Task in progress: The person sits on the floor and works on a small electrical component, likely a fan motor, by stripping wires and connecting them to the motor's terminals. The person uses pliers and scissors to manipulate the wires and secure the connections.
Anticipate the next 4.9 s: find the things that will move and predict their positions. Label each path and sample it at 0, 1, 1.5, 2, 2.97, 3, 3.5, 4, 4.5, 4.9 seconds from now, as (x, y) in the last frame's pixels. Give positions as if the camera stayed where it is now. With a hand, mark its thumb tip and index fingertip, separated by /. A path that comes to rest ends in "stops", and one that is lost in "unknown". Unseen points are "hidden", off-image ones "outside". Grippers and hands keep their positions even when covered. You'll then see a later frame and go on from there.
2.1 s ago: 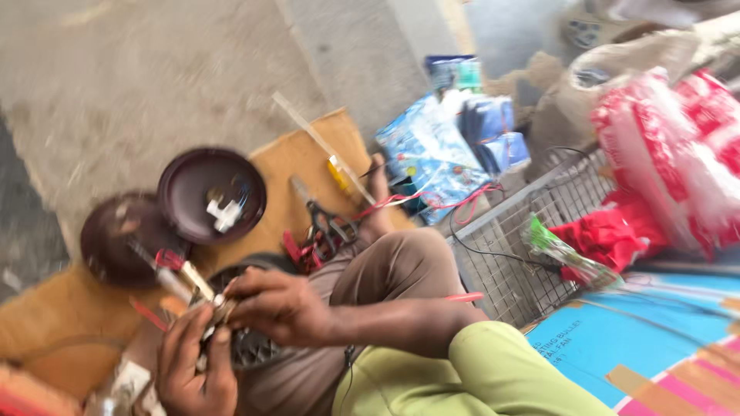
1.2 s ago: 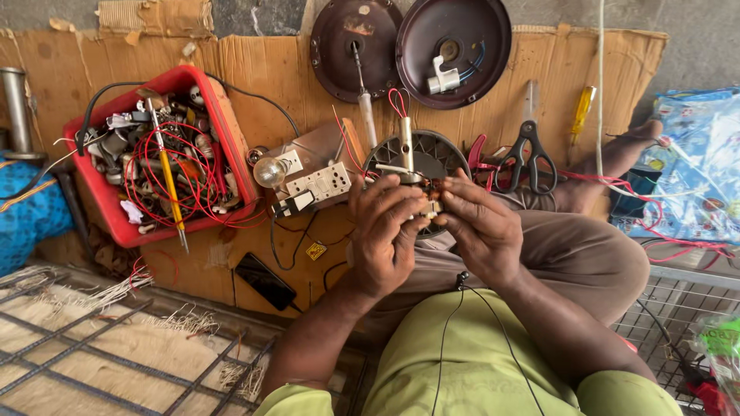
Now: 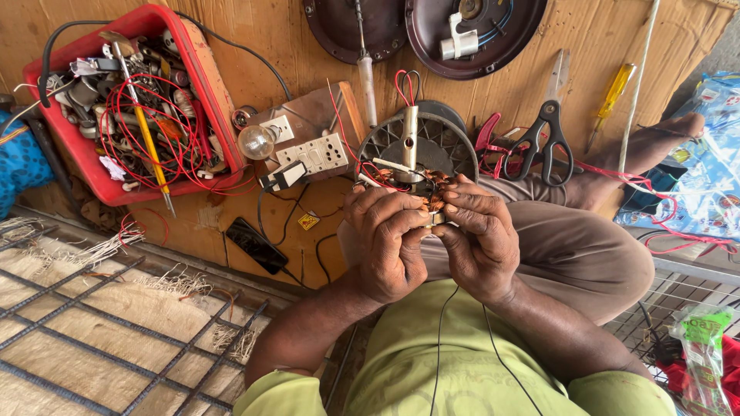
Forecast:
copper-wound fan motor stator: (410, 194) (417, 204) (415, 202) (406, 197) (408, 211) (407, 210) (402, 215) (400, 210) (397, 225) (396, 233)
left hand: (425, 221)/(422, 211) (428, 230)/(430, 209) (427, 229)/(422, 216) (421, 225)/(416, 216) (413, 245)/(419, 231) (412, 245)/(419, 231) (420, 247)/(414, 233) (420, 241)/(413, 230) (433, 261)/(402, 240) (434, 278)/(398, 247)
right hand: (431, 230)/(448, 212) (441, 228)/(454, 202) (431, 229)/(450, 213) (424, 231)/(446, 216) (447, 193)/(439, 187) (447, 190)/(439, 186) (449, 197)/(434, 189) (439, 185)/(439, 180) (444, 213)/(436, 204) (442, 230)/(433, 218)

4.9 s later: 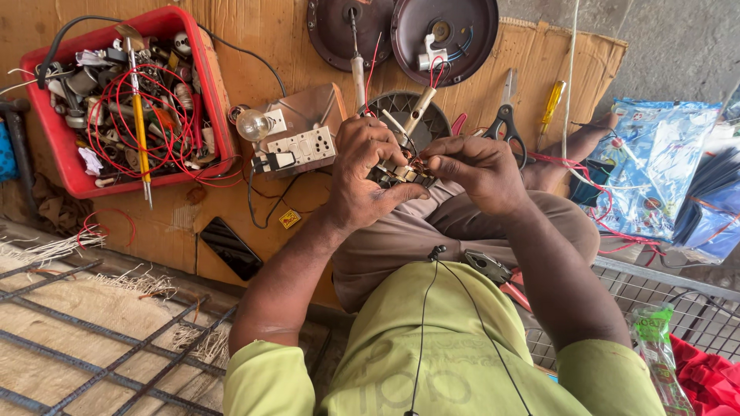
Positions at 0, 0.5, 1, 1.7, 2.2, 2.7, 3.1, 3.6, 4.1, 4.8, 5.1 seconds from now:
copper-wound fan motor stator: (397, 162) (394, 162) (396, 164) (402, 171) (402, 164) (405, 154) (408, 154) (406, 151) (405, 144) (412, 157) (412, 154)
left hand: (429, 198)/(402, 163) (428, 200)/(402, 166) (424, 200)/(398, 169) (400, 201)/(407, 177) (412, 187)/(411, 170) (414, 174)/(419, 156) (420, 176)/(419, 153) (418, 167)/(416, 153) (417, 160)/(416, 146) (420, 183)/(424, 153) (411, 182)/(424, 154)
right hand: (435, 162)/(426, 157) (423, 140)/(421, 144) (483, 122)/(480, 120) (433, 196)/(432, 164) (416, 190)/(428, 171) (428, 173)/(437, 158) (427, 178)/(435, 156) (426, 177)/(435, 161) (427, 171)/(435, 159) (429, 182)/(441, 155) (435, 171)/(443, 156)

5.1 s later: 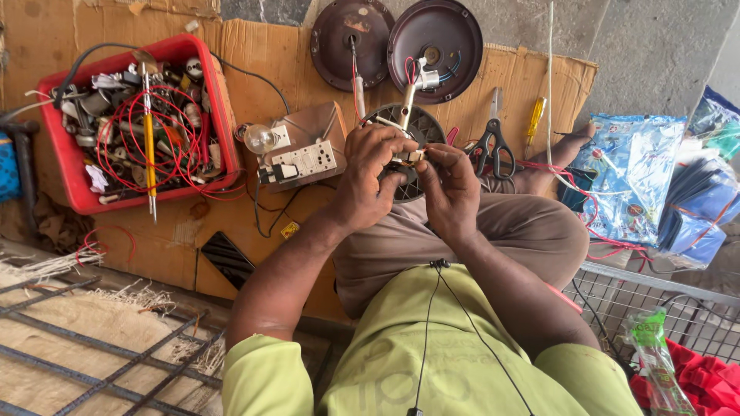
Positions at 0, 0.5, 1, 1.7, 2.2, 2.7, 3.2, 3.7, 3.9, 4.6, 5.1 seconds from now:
copper-wound fan motor stator: (401, 149) (396, 150) (401, 148) (401, 144) (400, 149) (402, 154) (386, 161) (387, 149) (385, 146) (389, 139) (399, 132)
left hand: (401, 175)/(411, 145) (398, 171)/(402, 131) (396, 163)/(402, 135) (398, 157)/(401, 136) (396, 159)/(399, 139) (389, 168)/(395, 138) (313, 195)/(304, 179) (349, 195)/(336, 173) (369, 187)/(360, 165) (347, 162)/(352, 155) (370, 166)/(368, 159)
right hand: (423, 166)/(430, 152) (433, 162)/(431, 146) (443, 160)/(441, 142) (433, 145)/(426, 137) (440, 109)/(433, 113) (406, 89)/(407, 106) (392, 136)/(401, 138) (400, 145)/(392, 127) (402, 153)/(389, 131) (406, 152)/(403, 128) (406, 175)/(413, 154)

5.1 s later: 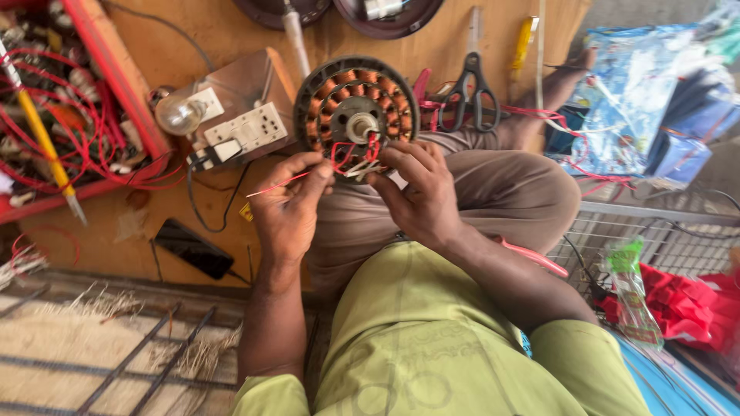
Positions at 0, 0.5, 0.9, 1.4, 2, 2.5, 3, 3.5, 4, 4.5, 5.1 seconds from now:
copper-wound fan motor stator: (357, 121) (358, 120) (357, 124) (351, 128) (340, 139) (352, 117) (364, 126) (374, 104) (349, 110) (385, 103) (353, 140)
black-handled scissors: (472, 81) (472, 81) (472, 81) (472, 81) (472, 81) (472, 81) (505, 43) (508, 52) stops
short white insulation sleeve: hidden hidden hidden hidden hidden hidden hidden hidden (457, 62) (417, 201) (395, 193)
left hand: (325, 167)/(321, 156) (327, 170)/(330, 160) (337, 169)/(337, 157) (350, 176)/(353, 173) (414, 225)/(417, 204) (350, 218)/(353, 203) (342, 217)/(343, 204) (349, 186)/(348, 172) (343, 190)/(340, 175) (416, 209)/(414, 185) (388, 166)/(387, 151)
right hand: (371, 177)/(377, 153) (375, 172)/(374, 157) (367, 178)/(360, 159) (379, 186)/(376, 163) (434, 230)/(433, 222) (456, 111)/(491, 69) (504, 75)/(518, 45) (443, 94)/(439, 91) (470, 69)/(470, 63) (429, 213)/(432, 208) (382, 231)/(379, 219)

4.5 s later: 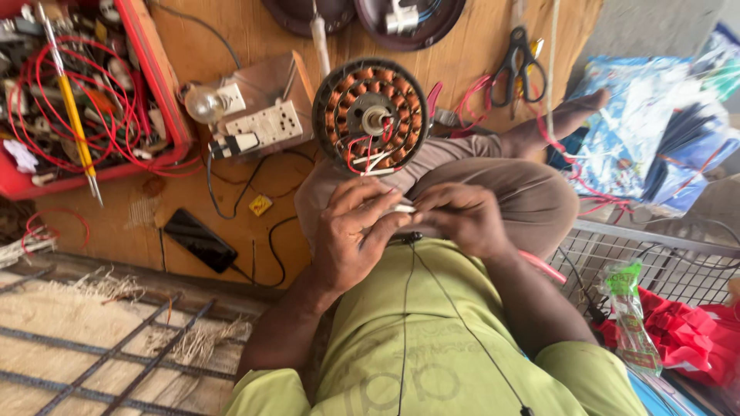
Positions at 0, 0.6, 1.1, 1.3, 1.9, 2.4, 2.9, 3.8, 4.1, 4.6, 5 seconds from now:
copper-wound fan motor stator: (371, 118) (346, 151) (337, 135) (334, 136) (331, 128) (330, 128) (379, 143) (369, 147) stops
short white insulation sleeve: (404, 209) (384, 202) (367, 196) (357, 190) (336, 177) (366, 196) (394, 189) (445, 176) (445, 175) (442, 178) (434, 191)
left hand: (401, 217)/(399, 194) (381, 176)/(380, 161) (336, 148)/(332, 135) (331, 149)/(326, 135) (332, 153)/(325, 140) (329, 173)/(320, 160) (387, 205)/(387, 189) (411, 205)/(412, 195) stops
right hand: (417, 221)/(420, 216) (371, 237)/(369, 226) (363, 218)/(361, 213) (348, 211)/(347, 207) (389, 235)/(381, 226) (358, 228)/(350, 210) (446, 182)/(441, 179) (449, 183)/(443, 168) (449, 183)/(442, 171) (444, 185)/(438, 174) (431, 201)/(427, 194)

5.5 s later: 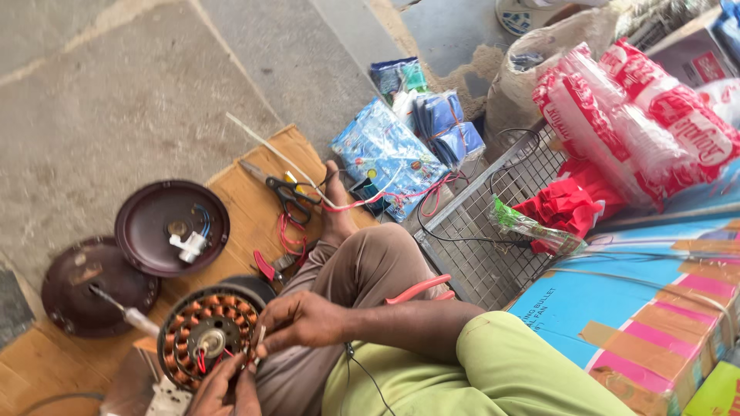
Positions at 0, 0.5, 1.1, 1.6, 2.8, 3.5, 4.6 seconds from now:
copper-wound fan motor stator: (213, 339) (210, 341) (207, 337) (207, 338) (200, 342) (225, 336) (224, 324)
left hand: (248, 363)/(239, 351) (247, 358)/(234, 347) (243, 357)/(231, 346) (237, 353)/(231, 339) (239, 346)/(226, 336) (244, 352)/(233, 344) (218, 371)/(214, 358)
right hand: (265, 352)/(259, 345) (257, 359)/(242, 340) (255, 358)/(240, 351) (255, 356)/(241, 347) (259, 358)/(261, 345) (287, 347)/(301, 326) outside

